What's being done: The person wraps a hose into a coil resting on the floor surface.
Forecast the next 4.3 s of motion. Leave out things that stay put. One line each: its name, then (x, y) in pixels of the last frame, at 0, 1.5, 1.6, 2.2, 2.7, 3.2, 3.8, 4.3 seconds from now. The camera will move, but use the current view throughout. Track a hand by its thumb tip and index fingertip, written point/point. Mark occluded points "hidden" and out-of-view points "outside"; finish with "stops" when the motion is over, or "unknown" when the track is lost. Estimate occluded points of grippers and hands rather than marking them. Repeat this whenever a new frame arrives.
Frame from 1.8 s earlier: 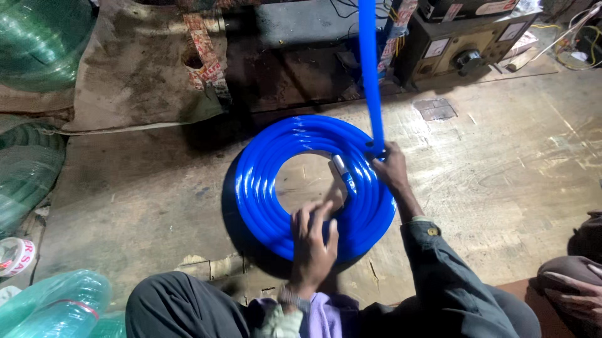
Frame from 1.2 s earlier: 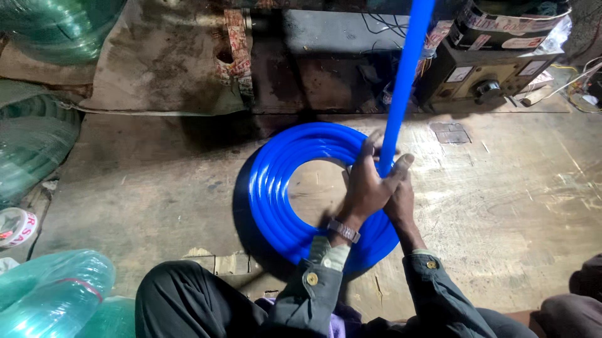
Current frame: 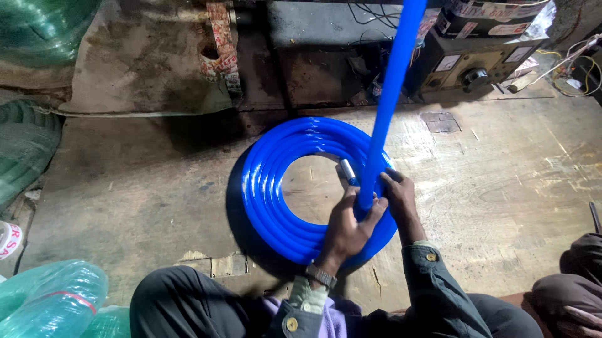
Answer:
left hand: (386, 200)/(373, 195) (313, 170)/(320, 160) (309, 172)/(319, 161) (321, 188)/(327, 183) (324, 198)/(326, 190) (320, 183)/(324, 161) (306, 171)/(301, 159) (302, 182)/(299, 170)
right hand: (378, 172)/(384, 167) (361, 194)/(374, 202) (371, 192)/(381, 198) (379, 194)/(392, 193) (381, 202)/(391, 199) (379, 203)/(391, 194) (370, 212)/(380, 200) (335, 249)/(328, 233)

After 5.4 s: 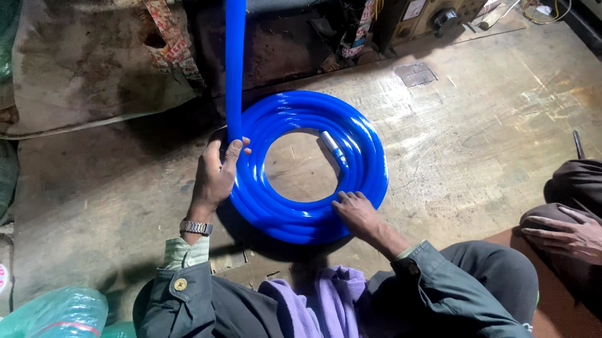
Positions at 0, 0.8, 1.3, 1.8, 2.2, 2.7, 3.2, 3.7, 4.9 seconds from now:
blue hose: (303, 120) (301, 121) (296, 122) (296, 121) (297, 121) (294, 122) (289, 123) (289, 122) (289, 127)
left hand: (238, 140)/(240, 132) (254, 141)/(250, 148) (245, 143)/(247, 144) (247, 144)/(238, 143) (254, 156)/(234, 136) (250, 162)/(239, 141) (252, 163)/(245, 145) (250, 164)/(250, 149) (247, 167)/(252, 155)
right hand: (346, 212)/(338, 209) (334, 224)/(330, 218) (323, 224)/(320, 221) (289, 223)/(289, 213) (289, 223)/(288, 215) (300, 227)/(300, 217) (279, 219)/(280, 210) (265, 211)/(262, 197) (303, 32)/(316, 28)

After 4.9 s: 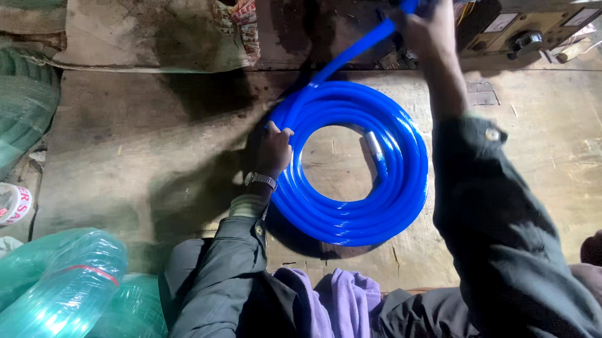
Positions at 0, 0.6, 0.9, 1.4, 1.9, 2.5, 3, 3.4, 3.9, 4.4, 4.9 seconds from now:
left hand: (284, 144)/(292, 133) (282, 143)/(290, 133) (282, 144)/(290, 133) (282, 146)/(291, 134) (283, 147)/(289, 134) (282, 153)/(288, 136) (284, 152)/(288, 136) (285, 152)/(298, 143) (293, 189)/(301, 185) (294, 188)/(300, 184) (278, 155)/(292, 147)
right hand: (392, 15)/(410, 14) (432, 57)/(442, 52) (416, 75)/(428, 67) (404, 85)/(425, 86) (401, 89)/(423, 90) (395, 108)/(415, 108) (395, 117)/(415, 116) (416, 113)/(435, 104) (430, 137)/(442, 126) (429, 149)/(438, 142) (428, 160)/(438, 146)

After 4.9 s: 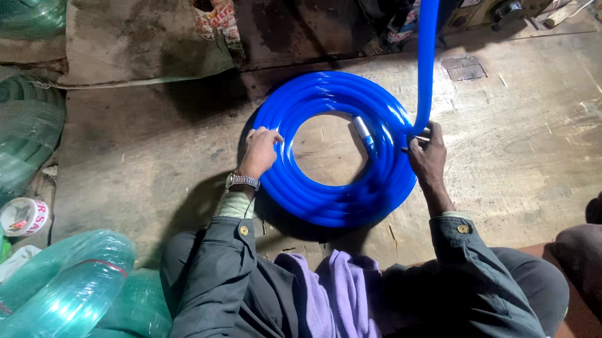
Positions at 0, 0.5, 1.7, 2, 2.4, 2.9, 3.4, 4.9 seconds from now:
left hand: (269, 149)/(281, 141) (326, 128)/(327, 105) (378, 179)/(373, 138) (345, 171)/(363, 153) (342, 158)/(352, 146) (311, 115)/(304, 113) (311, 121)/(306, 112) (307, 141)/(298, 130)
right hand: (410, 138)/(418, 122) (391, 150)/(397, 134) (403, 145)/(405, 135) (395, 136)/(401, 133) (388, 138)/(399, 138) (388, 139)/(403, 132) (388, 142)/(404, 139) (349, 191)/(347, 181)

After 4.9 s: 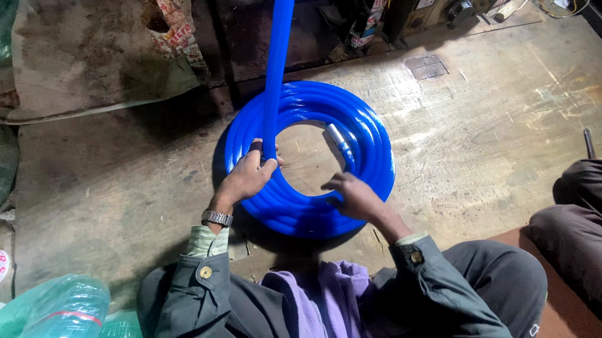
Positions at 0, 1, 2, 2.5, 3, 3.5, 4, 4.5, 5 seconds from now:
left hand: (280, 159)/(270, 147) (259, 135)/(242, 127) (260, 139)/(244, 129) (257, 144)/(242, 125) (258, 151)/(253, 132) (256, 154)/(247, 130) (255, 156)/(255, 137) (259, 150)/(253, 139) (259, 158)/(263, 146)
right hand: (329, 202)/(326, 191) (345, 206)/(338, 201) (350, 190)/(343, 191) (309, 214)/(308, 205) (307, 213)/(306, 205) (273, 200)/(273, 189) (270, 198)/(267, 183) (289, 144)/(286, 136) (313, 13)/(325, 18)

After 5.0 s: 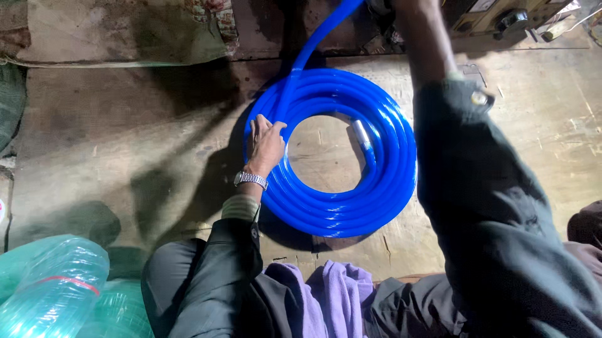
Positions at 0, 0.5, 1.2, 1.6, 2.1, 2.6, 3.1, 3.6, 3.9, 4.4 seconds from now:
blue hose: (329, 103) (329, 101) (335, 100) (335, 100) (336, 99) (339, 101) (341, 103) (342, 103) (343, 103) (373, 109)
left hand: (280, 138)/(286, 127) (275, 136)/(284, 122) (278, 137)/(284, 123) (280, 137)/(285, 125) (277, 130)/(282, 120) (280, 134)/(284, 123) (286, 162)/(282, 141) (282, 151)/(280, 134) (280, 136)/(281, 124) (443, 82)/(422, 16)
right hand: outside (424, 34)/(433, 29) (400, 82)/(421, 76) (393, 91)/(419, 92) (390, 99)/(413, 101) (392, 106)/(411, 102) (412, 114)/(422, 110) (411, 129)/(424, 126) (409, 133)/(421, 132) (401, 142)/(408, 138)

